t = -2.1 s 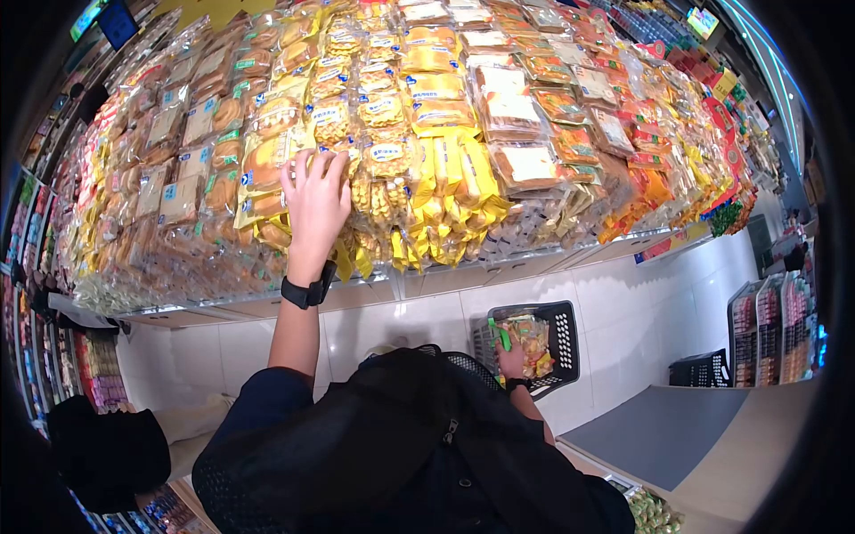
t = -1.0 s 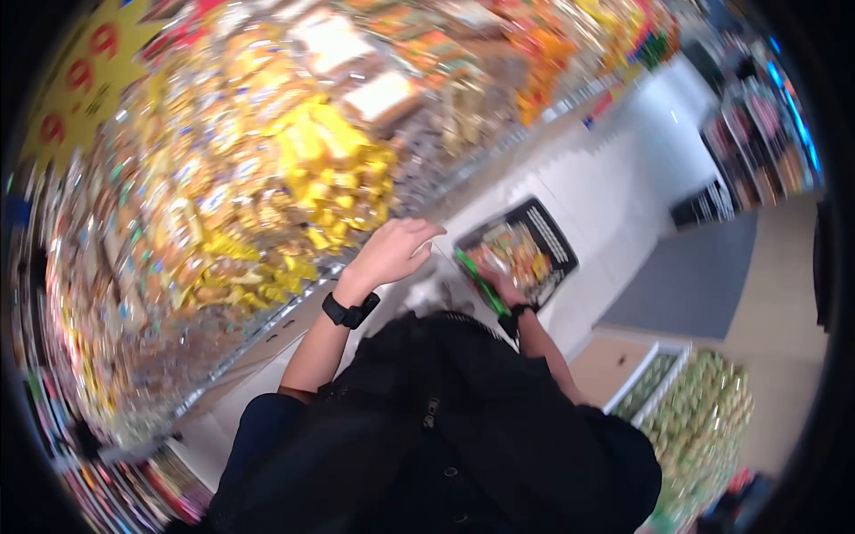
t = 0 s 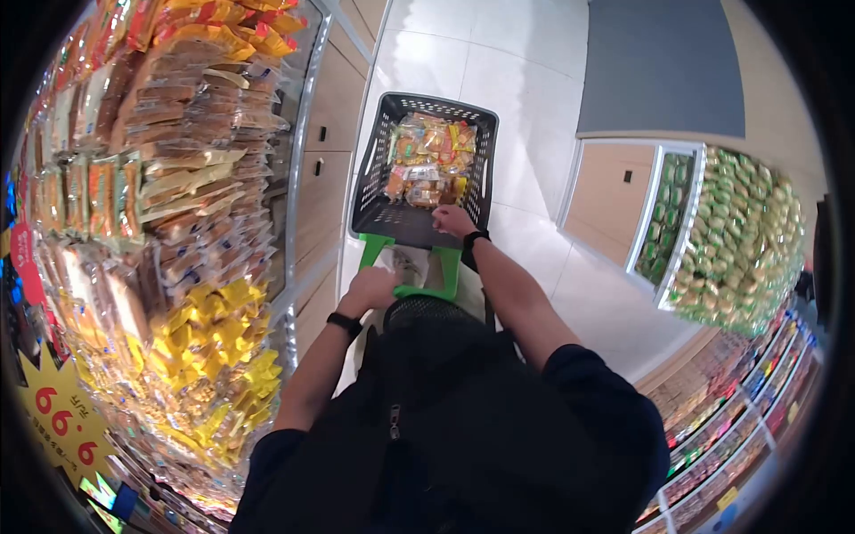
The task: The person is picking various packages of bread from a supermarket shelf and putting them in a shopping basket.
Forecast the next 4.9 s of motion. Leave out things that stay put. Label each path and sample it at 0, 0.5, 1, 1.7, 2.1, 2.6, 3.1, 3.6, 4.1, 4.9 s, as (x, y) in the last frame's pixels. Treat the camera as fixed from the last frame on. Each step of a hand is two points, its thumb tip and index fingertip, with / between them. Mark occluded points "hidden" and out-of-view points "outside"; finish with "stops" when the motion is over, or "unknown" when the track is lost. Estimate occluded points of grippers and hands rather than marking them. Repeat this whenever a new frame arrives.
black shopping basket with green handle: (425, 174) (416, 149) (416, 145) (431, 164) (431, 164) (434, 181) (430, 189) (433, 181) (444, 168) (443, 173)
clear waffle packet with blue label: hidden hidden (422, 154) (345, 169) (282, 331) (185, 488) (164, 469) (175, 455) (177, 446) (185, 476)
left hand: (398, 293)/(392, 287) (398, 262)/(386, 262) (400, 253)/(385, 254) (383, 250)/(380, 223) (288, 311)/(278, 290) (177, 470)/(163, 463) (156, 448)/(144, 451) (175, 426)/(161, 431) (180, 421)/(161, 431) (204, 462)/(194, 467)
right hand: (433, 211)/(432, 213) (418, 164)/(420, 158) (414, 155)/(417, 148) (399, 180)/(380, 178) (356, 295)/(346, 304) (365, 294)/(367, 282) (356, 302)/(365, 289) (356, 298)/(367, 287) (376, 287)/(391, 272) (403, 291)/(418, 273)

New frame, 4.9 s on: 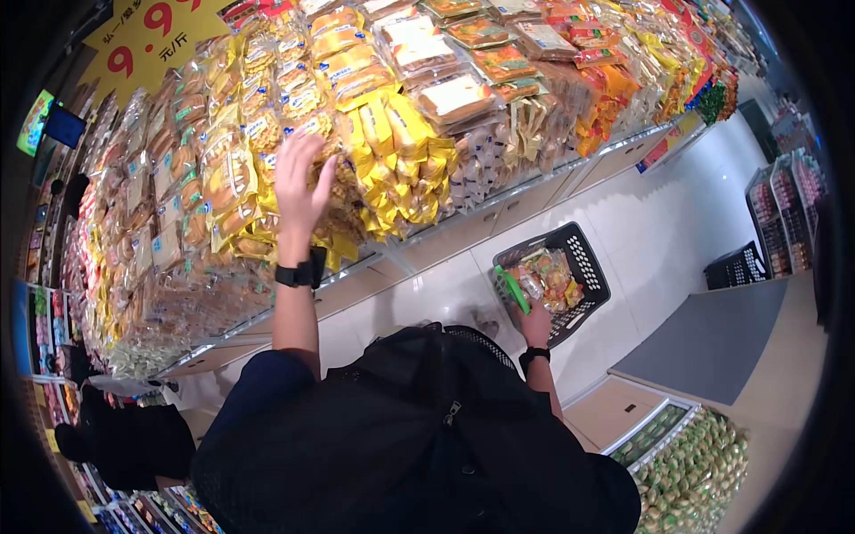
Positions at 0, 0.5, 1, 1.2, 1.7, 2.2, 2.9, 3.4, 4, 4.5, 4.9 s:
black shopping basket with green handle: (550, 286) (534, 281) (540, 280) (551, 281) (570, 272) (581, 256) (589, 239) (592, 234) (599, 234) (599, 245) (599, 245)
clear waffle packet with blue label: hidden hidden hidden hidden hidden hidden hidden (575, 271) (595, 262) (647, 218) (633, 207)
left hand: (345, 164)/(335, 149) (419, 304)/(415, 302) (500, 298)/(521, 290) (515, 304)/(530, 295) (544, 294)/(557, 286) (560, 273)/(564, 274) (565, 257)/(569, 255) (574, 252)/(575, 247) (579, 251)/(582, 245) (626, 221)/(628, 207) (634, 212)/(624, 189)
right hand: (519, 299)/(531, 301) (499, 307)/(509, 312) (506, 307)/(512, 308) (522, 306)/(527, 306) (552, 300)/(555, 300) (568, 282)/(569, 281) (584, 258)/(580, 265) (568, 264)/(566, 268) (590, 261)/(590, 262) (648, 231)/(647, 228) (633, 230)/(632, 220)

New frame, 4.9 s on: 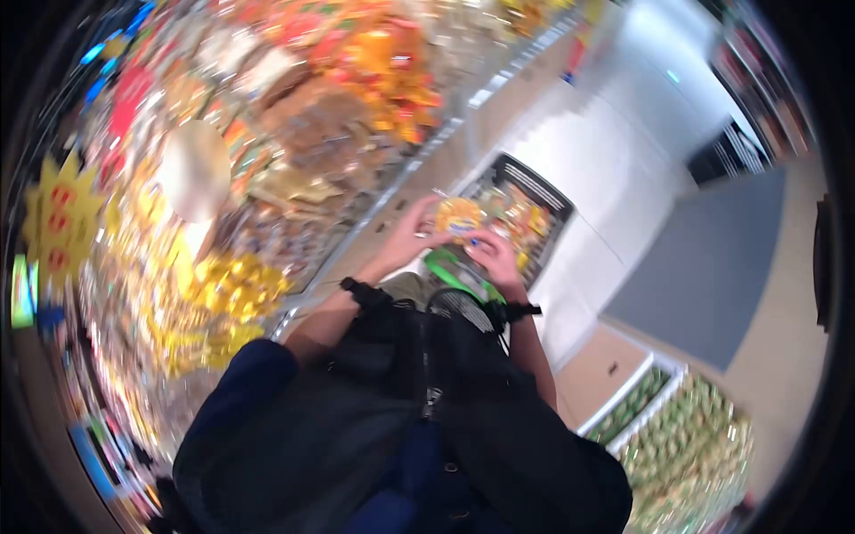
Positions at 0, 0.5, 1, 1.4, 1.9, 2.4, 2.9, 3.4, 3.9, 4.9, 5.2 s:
black shopping basket with green handle: (505, 224) (505, 235) (489, 245) (466, 266) (466, 267) (462, 266) (461, 270) (463, 268) (459, 273) (433, 277) (448, 269)
clear waffle packet with blue label: (458, 218) (368, 249) (216, 306) (148, 317) (157, 298) (159, 305) (161, 306) (162, 305) (158, 309) (151, 303) (151, 303)
left hand: (449, 234)/(442, 197) (353, 265)/(340, 237) (191, 330)/(175, 314) (125, 338)/(118, 340) (127, 319)/(129, 318) (145, 326)/(134, 317) (144, 319)/(137, 317) (144, 322)/(138, 320) (148, 323)/(141, 322) (354, 336)/(363, 318) (372, 325)/(381, 308)
right hand: (468, 248)/(465, 234) (453, 283)/(458, 272) (430, 291)/(451, 291) (395, 307)/(413, 311) (400, 305)/(412, 305) (396, 309)/(406, 307) (393, 311)/(405, 307) (395, 309)/(410, 307) (396, 313)/(406, 317) (368, 332)/(381, 329) (376, 327)/(391, 325)

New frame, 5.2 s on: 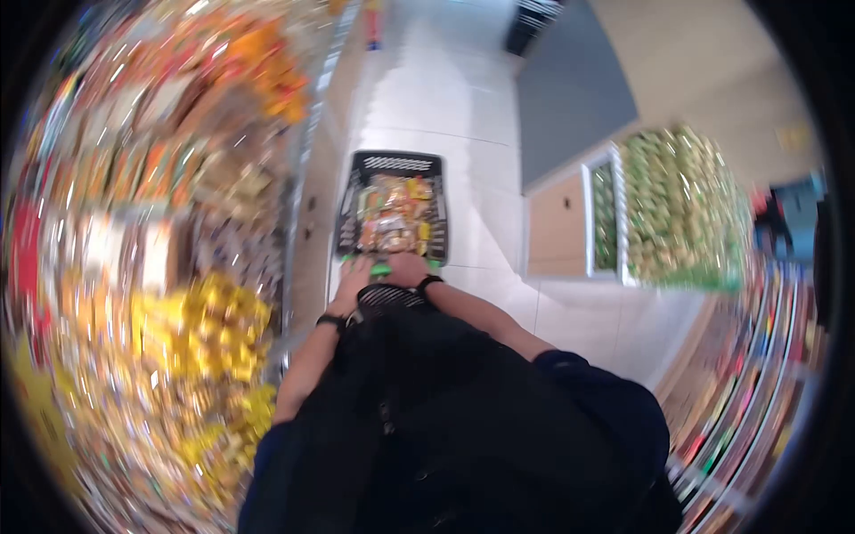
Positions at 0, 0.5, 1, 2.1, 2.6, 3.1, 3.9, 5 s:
black shopping basket with green handle: (394, 208) (421, 203) (401, 227) (390, 264) (394, 251) (370, 231) (382, 197) (403, 144)
yellow-edged bread packet: (412, 200) (412, 200) (412, 200) (412, 200) (412, 200) (412, 200) (412, 200) (417, 176)
left hand: (378, 278)/(372, 258) (384, 268)/(380, 257) (377, 284)/(371, 275) (387, 324)/(383, 322) (386, 322)/(385, 317) (381, 315)/(372, 314) (376, 301)/(373, 291) (404, 223)/(391, 216)
right hand: (382, 277)/(392, 268) (390, 260)/(390, 255) (378, 283)/(386, 277) (401, 331)/(400, 319) (398, 309)/(397, 309) (386, 300)/(391, 301) (391, 212)/(392, 212) (431, 179)/(428, 176)

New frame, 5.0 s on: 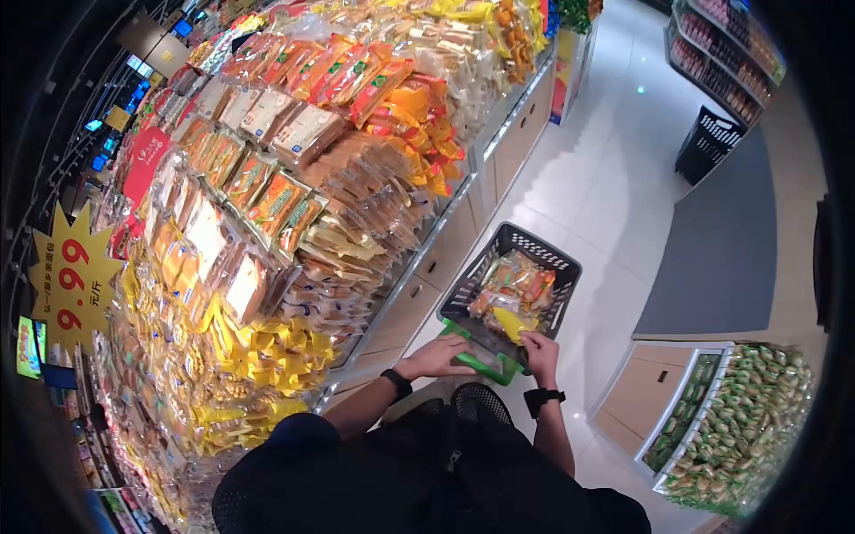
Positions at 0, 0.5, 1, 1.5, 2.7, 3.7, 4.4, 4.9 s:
black shopping basket with green handle: (512, 294) (518, 318) (500, 292) (505, 249) (595, 114) (595, 64) (586, 109) (576, 112)
yellow-edged bread packet: (513, 324) (462, 351) (432, 294) (454, 265) (531, 154) (449, 26) (462, 16) (455, 16)
left hand: (469, 371)/(464, 355) (460, 344)/(461, 341) (410, 294)/(399, 271) (428, 252)/(434, 237) (544, 116)/(539, 109) outside outside (565, 140)/(574, 132)
right hand: (522, 336)/(522, 331) (475, 381)/(467, 377) (470, 352)/(466, 340) (486, 305)/(490, 286) (569, 134)/(570, 124) (538, 5)/(537, 4) (582, 147)/(584, 151) (576, 159)/(581, 155)

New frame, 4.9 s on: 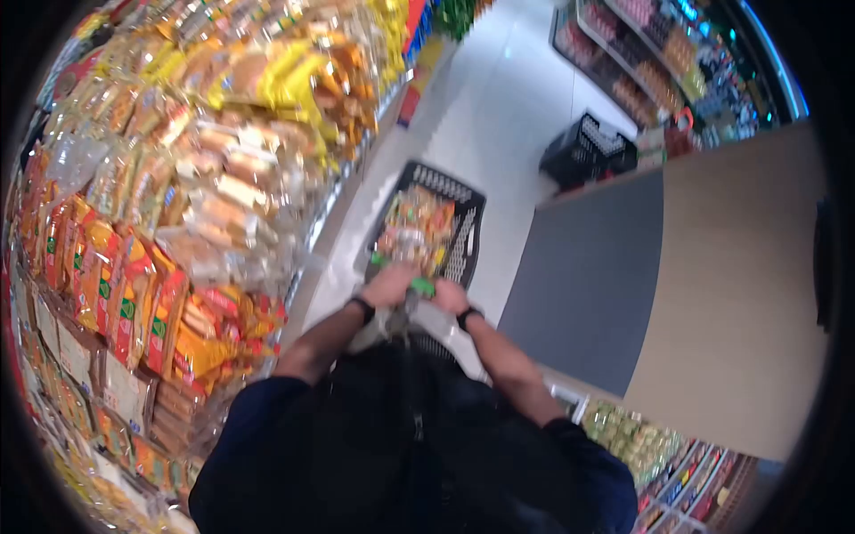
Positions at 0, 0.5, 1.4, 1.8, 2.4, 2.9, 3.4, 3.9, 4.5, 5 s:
black shopping basket with green handle: (425, 230) (436, 287) (386, 390) (365, 433) (382, 462) (364, 440) (353, 409) (361, 412) (377, 466) (374, 516)
red and orange bread packet: (440, 218) (440, 218) (440, 218) (440, 218) (440, 218) (440, 218) (371, 366) (370, 371) (388, 474) (352, 511)
left hand: (405, 279)/(418, 263) (394, 325)/(400, 312) (360, 423)/(362, 414) (348, 455)/(349, 450) (348, 484)/(348, 480) (345, 494)/(340, 496) (338, 481)/(333, 486) (342, 477)/(339, 480) (349, 484)/(350, 479) (341, 518)/(348, 507)
right hand: (419, 291)/(426, 278) (421, 336)/(427, 327) (393, 426)/(393, 423) (377, 459)/(379, 455) (370, 493)/(372, 483) (368, 413)/(367, 415) (365, 373)/(366, 374) (369, 376)/(368, 380) (400, 484)/(402, 488) (372, 522)/(375, 522)

